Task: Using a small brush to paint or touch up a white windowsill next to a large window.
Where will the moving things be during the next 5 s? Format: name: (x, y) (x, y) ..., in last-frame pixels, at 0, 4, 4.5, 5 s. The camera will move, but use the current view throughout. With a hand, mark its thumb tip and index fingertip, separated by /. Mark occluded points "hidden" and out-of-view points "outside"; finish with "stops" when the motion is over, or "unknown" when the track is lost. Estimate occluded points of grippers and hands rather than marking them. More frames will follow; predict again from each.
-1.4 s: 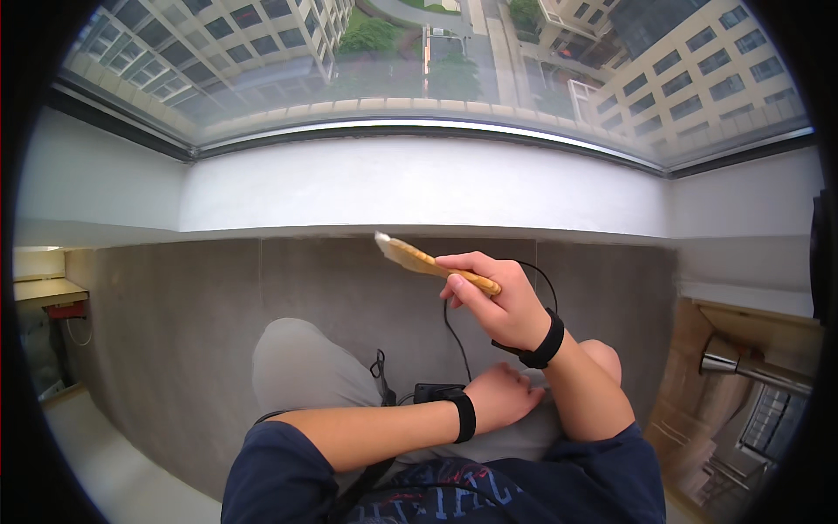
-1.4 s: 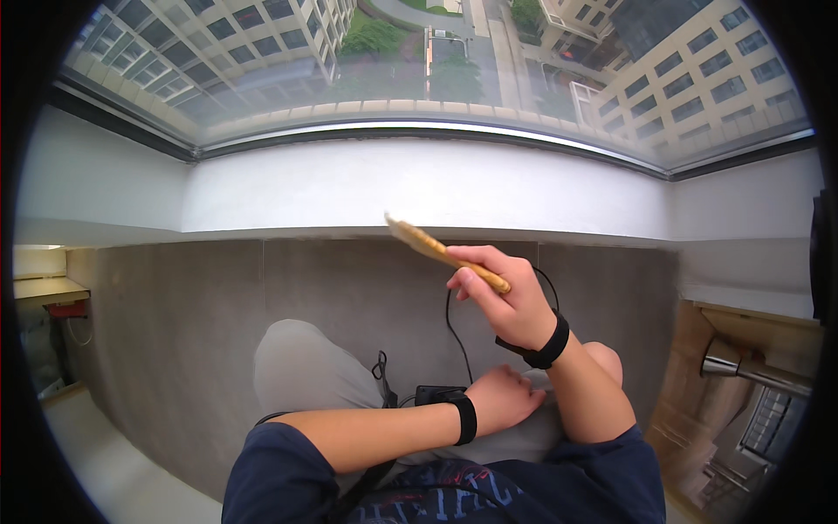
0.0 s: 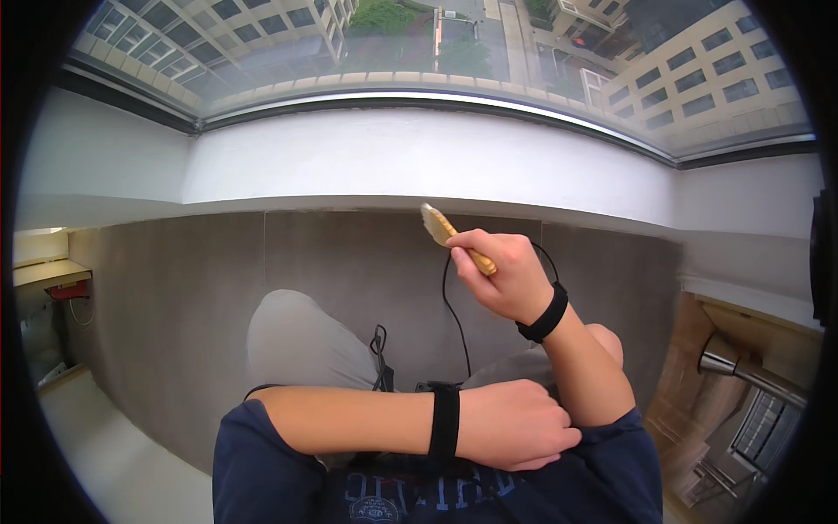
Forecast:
small wooden-handled paintbrush: (453, 237) (656, 231) (621, 231) (621, 200)
right hand: (460, 251)/(456, 245) (685, 186)/(657, 152) (618, 184)/(601, 166) (649, 157)/(613, 141)

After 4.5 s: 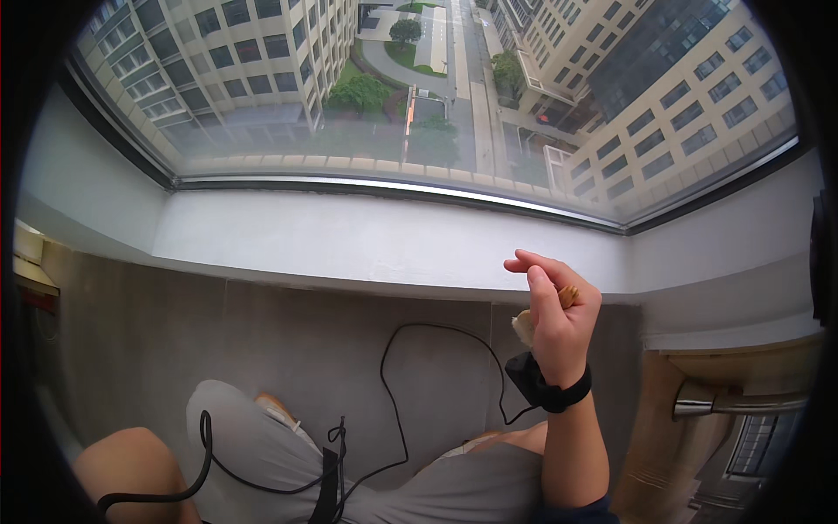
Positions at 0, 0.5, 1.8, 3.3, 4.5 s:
small wooden-handled paintbrush: (538, 316) (539, 284) (425, 330) (428, 294) (426, 293)
right hand: (533, 269)/(517, 253) (567, 238)/(532, 226) (428, 348)/(428, 337) (439, 309)/(435, 296) (436, 304)/(431, 299)

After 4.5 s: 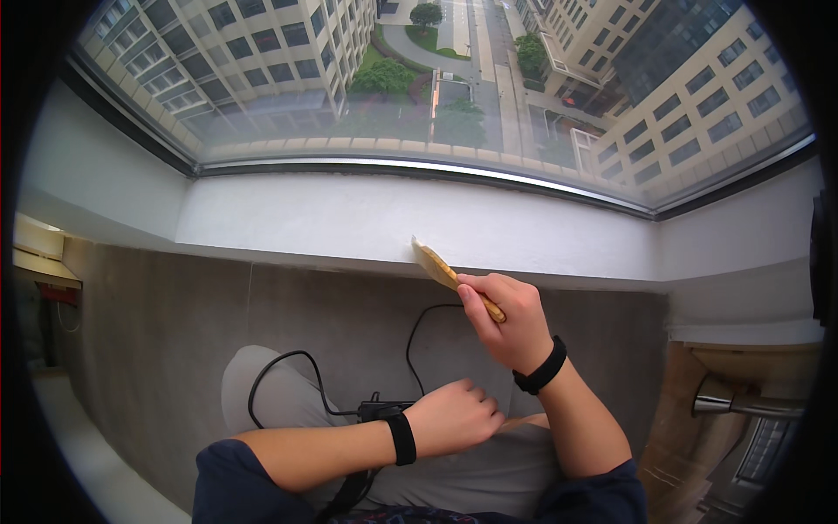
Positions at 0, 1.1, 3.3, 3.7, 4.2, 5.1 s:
small wooden-handled paintbrush: (453, 279) (450, 288) (446, 290) (571, 286) (664, 295) (198, 202)
right hand: (463, 291)/(458, 285) (460, 296)/(459, 291) (454, 300)/(455, 293) (589, 292)/(580, 287) (668, 298)/(663, 293) (199, 192)/(203, 194)

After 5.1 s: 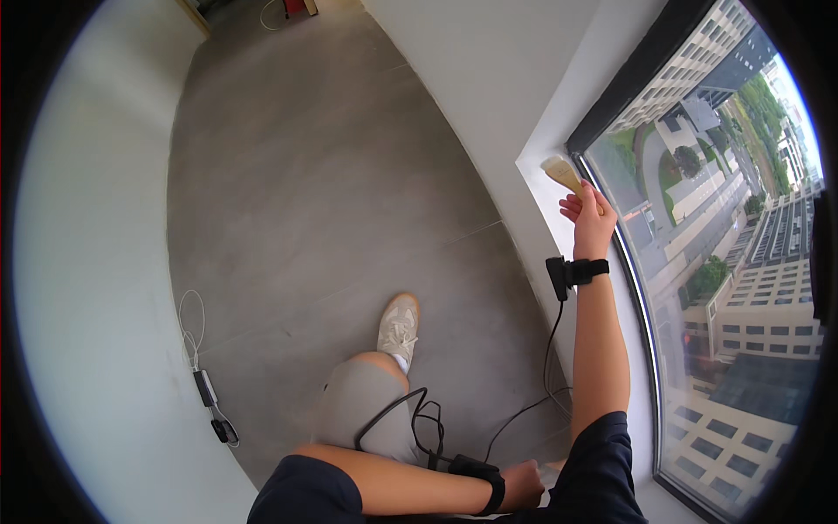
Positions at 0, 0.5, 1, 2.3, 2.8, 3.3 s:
small wooden-handled paintbrush: (572, 182) (558, 214) (497, 228) (433, 71) (407, 22) outside
left hand: (521, 498)/(517, 495) outside (481, 350)/(475, 356) (256, 206)/(257, 221) (235, 164)/(236, 182) (210, 102)/(212, 115)
right hand: (586, 186)/(577, 181) (576, 216)/(568, 216) (509, 208)/(508, 232) (424, 72)/(424, 80) (400, 20)/(401, 30) outside/(365, 6)

